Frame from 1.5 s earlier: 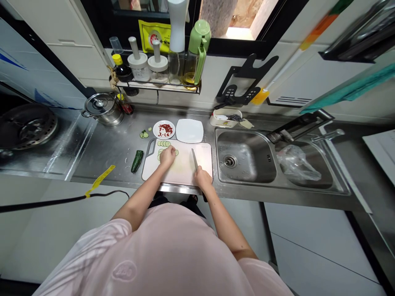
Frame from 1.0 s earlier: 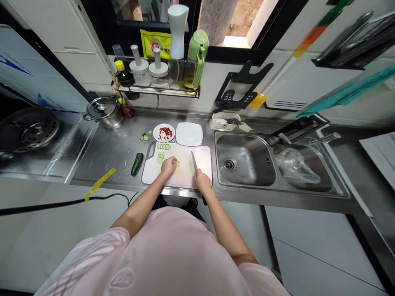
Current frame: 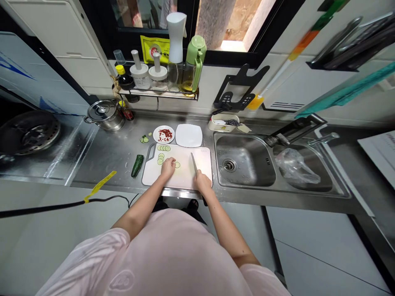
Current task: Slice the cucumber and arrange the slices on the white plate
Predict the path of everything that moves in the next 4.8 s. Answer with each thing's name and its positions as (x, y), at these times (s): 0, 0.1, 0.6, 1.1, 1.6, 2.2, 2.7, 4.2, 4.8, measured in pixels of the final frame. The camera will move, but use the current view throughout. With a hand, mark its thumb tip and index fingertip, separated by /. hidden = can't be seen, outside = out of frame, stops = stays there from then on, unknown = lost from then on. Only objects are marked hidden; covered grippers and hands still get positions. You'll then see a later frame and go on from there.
kitchen knife with black handle: (196, 170) (196, 170) (196, 170) (196, 170) (196, 170) (196, 171) (189, 179) stops
right hand: (198, 176)/(197, 175) (198, 176)/(197, 175) (198, 176)/(197, 175) (198, 176)/(197, 175) (198, 176)/(197, 175) (198, 177)/(198, 175) (192, 184)/(192, 183) (190, 186)/(189, 184) (190, 185)/(188, 183)

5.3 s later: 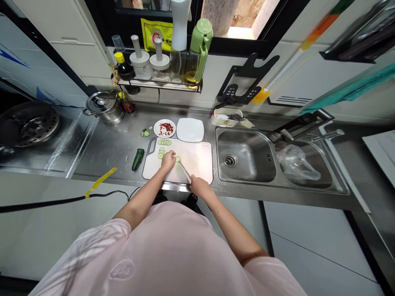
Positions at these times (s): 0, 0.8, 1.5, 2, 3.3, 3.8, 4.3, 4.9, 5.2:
kitchen knife with black handle: (189, 177) (187, 174) (187, 174) (188, 174) (190, 177) (193, 178) (205, 172) stops
right hand: (193, 184)/(192, 182) (190, 180)/(189, 177) (190, 181)/(189, 178) (191, 180)/(189, 178) (193, 184)/(192, 182) (196, 183)/(196, 183) (205, 172)/(205, 173) stops

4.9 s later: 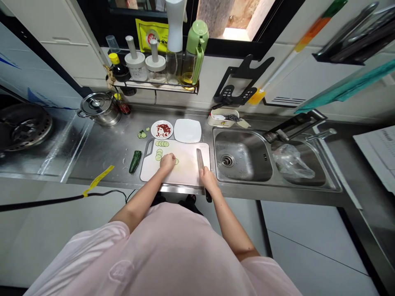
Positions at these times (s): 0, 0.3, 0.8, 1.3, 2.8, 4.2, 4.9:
kitchen knife with black handle: (202, 171) (202, 172) (202, 171) (201, 171) (200, 170) (199, 171) (189, 177)
round cucumber slice: (177, 162) (175, 163) (164, 165) (158, 162) stops
round cucumber slice: (167, 144) (167, 144) (167, 144) (167, 144) (166, 145) (178, 161) (178, 161)
left hand: (174, 161)/(175, 160) (174, 162)/(174, 161) (163, 164)/(162, 162) (156, 162)/(156, 160) (165, 146)/(166, 143) (174, 161)/(175, 160) (173, 159)/(174, 158)
right hand: (202, 170)/(203, 171) (202, 170)/(203, 172) (201, 170)/(202, 171) (201, 171)/(201, 172) (201, 171)/(201, 172) (199, 172)/(200, 173) (191, 180)/(192, 181)

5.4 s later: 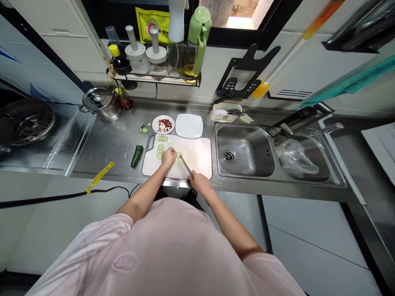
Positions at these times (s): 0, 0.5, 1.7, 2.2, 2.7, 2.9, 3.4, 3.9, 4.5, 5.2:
kitchen knife with black handle: (190, 172) (190, 172) (188, 170) (190, 172) (187, 169) (187, 169) (190, 171) (187, 169) (191, 173) (203, 168)
right hand: (192, 176)/(192, 176) (193, 178)/(192, 177) (192, 175)/(190, 174) (193, 179)/(192, 178) (191, 175)/(190, 173) (191, 174)/(189, 173) (193, 179)/(192, 177) (191, 175)/(190, 173) (193, 179)/(193, 178) (203, 168)/(204, 169)

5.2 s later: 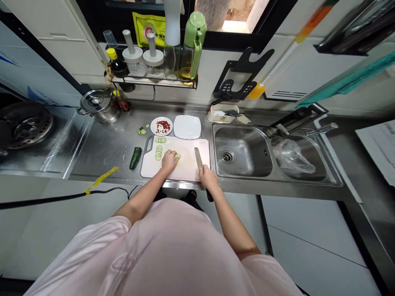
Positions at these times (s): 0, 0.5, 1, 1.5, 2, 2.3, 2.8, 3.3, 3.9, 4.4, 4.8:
round cucumber slice: (178, 156) (178, 157) (176, 161) (162, 160) (158, 160) (158, 160) hidden hidden hidden hidden hidden
round cucumber slice: (164, 141) (164, 141) (164, 141) (164, 141) (164, 141) (164, 141) (164, 141) (163, 140) (175, 150) (177, 156) (176, 156)
left hand: (177, 157)/(177, 155) (177, 157)/(177, 156) (175, 160)/(175, 159) (161, 160)/(160, 160) (156, 160)/(155, 160) (156, 160)/(155, 159) (160, 148)/(160, 145) (163, 142)/(162, 139) (174, 149)/(175, 148) (178, 155)/(181, 155) (175, 153)/(175, 152)

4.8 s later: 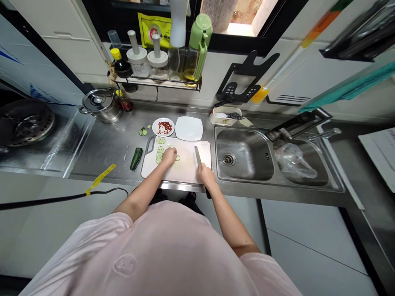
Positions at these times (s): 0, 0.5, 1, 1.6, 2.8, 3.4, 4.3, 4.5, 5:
kitchen knife with black handle: (201, 167) (201, 166) (200, 167) (201, 166) (188, 173) (189, 174) (187, 172) (187, 172) (189, 175)
right hand: (201, 167)/(201, 168) (201, 167)/(201, 168) (201, 167)/(201, 168) (201, 166)/(201, 168) (190, 176)/(190, 176) (190, 178)/(190, 177) (188, 177)/(188, 175) (188, 177)/(188, 175) (191, 182)/(191, 181)

